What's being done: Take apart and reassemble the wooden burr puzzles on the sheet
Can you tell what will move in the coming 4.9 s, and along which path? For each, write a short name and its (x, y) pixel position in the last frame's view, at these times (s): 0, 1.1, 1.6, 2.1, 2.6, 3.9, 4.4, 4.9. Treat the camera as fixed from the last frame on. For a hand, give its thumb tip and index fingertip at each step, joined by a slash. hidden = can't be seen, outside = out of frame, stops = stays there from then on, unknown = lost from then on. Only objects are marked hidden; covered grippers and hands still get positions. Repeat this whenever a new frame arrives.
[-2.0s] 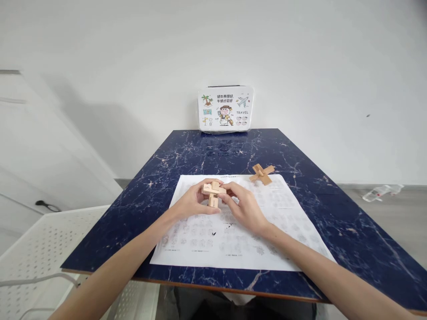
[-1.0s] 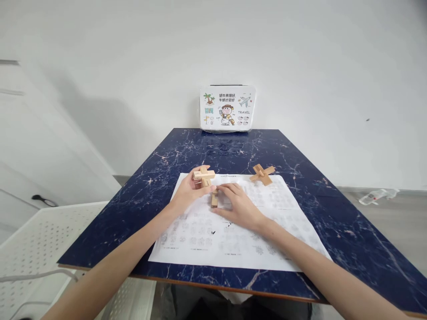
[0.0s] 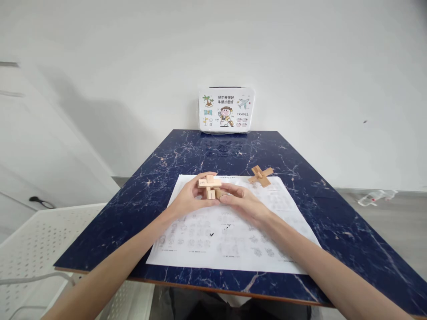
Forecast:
pale wooden burr puzzle: (210, 185) (215, 193) (217, 196) (214, 192) (213, 194) (243, 176) stops
left hand: (218, 203)/(216, 176) (222, 212)/(223, 186) (221, 214)/(223, 190) (220, 208)/(219, 182) (219, 211)/(220, 185) (216, 200)/(217, 200) (213, 202)/(214, 203) (211, 201)/(213, 202)
right hand: (220, 198)/(214, 186) (219, 196)/(211, 191) (218, 203)/(217, 191) (223, 190)/(219, 189) (222, 191)/(226, 207) (227, 185)/(228, 191) (224, 188)/(227, 196) (221, 188)/(226, 199)

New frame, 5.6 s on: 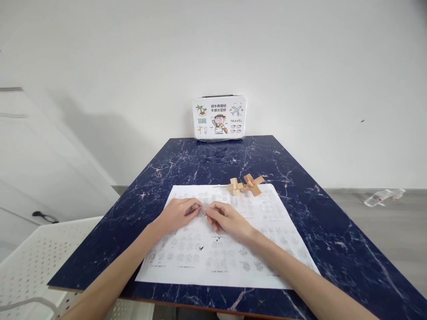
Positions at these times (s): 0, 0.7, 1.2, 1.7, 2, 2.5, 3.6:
right hand: (203, 209)/(211, 220) (203, 218)/(206, 224) (202, 220)/(206, 227) (202, 222)/(206, 228) stops

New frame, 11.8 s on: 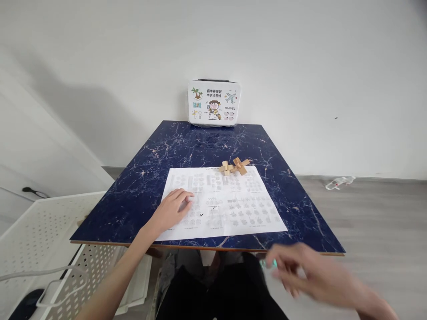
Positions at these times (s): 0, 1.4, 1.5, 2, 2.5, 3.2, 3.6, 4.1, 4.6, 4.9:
darker wooden cross puzzle: (240, 165) (226, 169) (220, 173) (213, 176) stops
left hand: (190, 202)/(194, 199) (211, 181)/(211, 170) (213, 182)/(211, 167) (215, 185)/(215, 169) (214, 185)/(210, 164) (215, 187)/(211, 164) (216, 187)/(213, 165) stops

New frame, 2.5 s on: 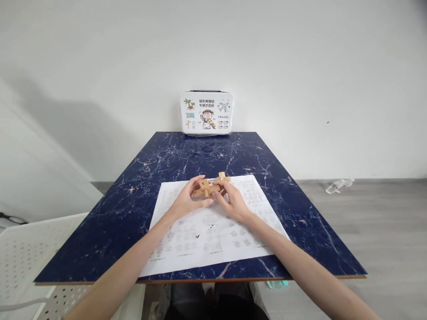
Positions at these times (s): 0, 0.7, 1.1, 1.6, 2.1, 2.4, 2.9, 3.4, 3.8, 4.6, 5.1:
left hand: (211, 201)/(206, 178) (212, 203)/(207, 178) (213, 204)/(209, 179) (213, 205)/(210, 181) (211, 202)/(209, 181) (211, 202)/(209, 181) (212, 204)/(207, 180) (214, 206)/(208, 180) (214, 207)/(208, 180) (203, 190)/(205, 179) (207, 190)/(205, 180)
right hand: (215, 193)/(213, 187) (217, 189)/(218, 192) (217, 191)/(217, 191) (216, 192)/(217, 192) (216, 194)/(215, 194) (216, 193)/(216, 194) (217, 193)/(216, 191) (217, 193)/(217, 192) (217, 193)/(217, 193) (217, 190)/(215, 190) (213, 196)/(215, 200)

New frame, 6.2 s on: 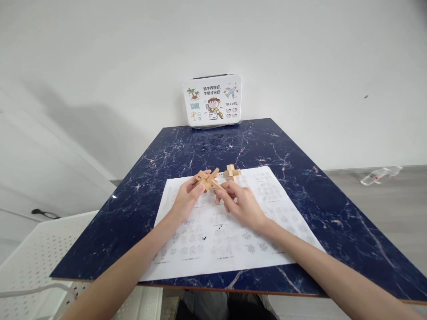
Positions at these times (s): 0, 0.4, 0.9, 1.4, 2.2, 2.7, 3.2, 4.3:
darker wooden cross puzzle: (208, 180) (213, 185) (216, 191) stops
left hand: (205, 184)/(212, 173) (214, 197)/(213, 176) (225, 211)/(214, 171) (224, 212)/(214, 174) (224, 210)/(220, 180) (225, 210)/(220, 179) (224, 211)/(220, 180) (217, 197)/(218, 176)
right hand: (218, 191)/(220, 197) (214, 200)/(219, 196) (224, 182)/(230, 195) (221, 183)/(229, 199) (220, 184)/(228, 196) (221, 185)/(229, 190) stops

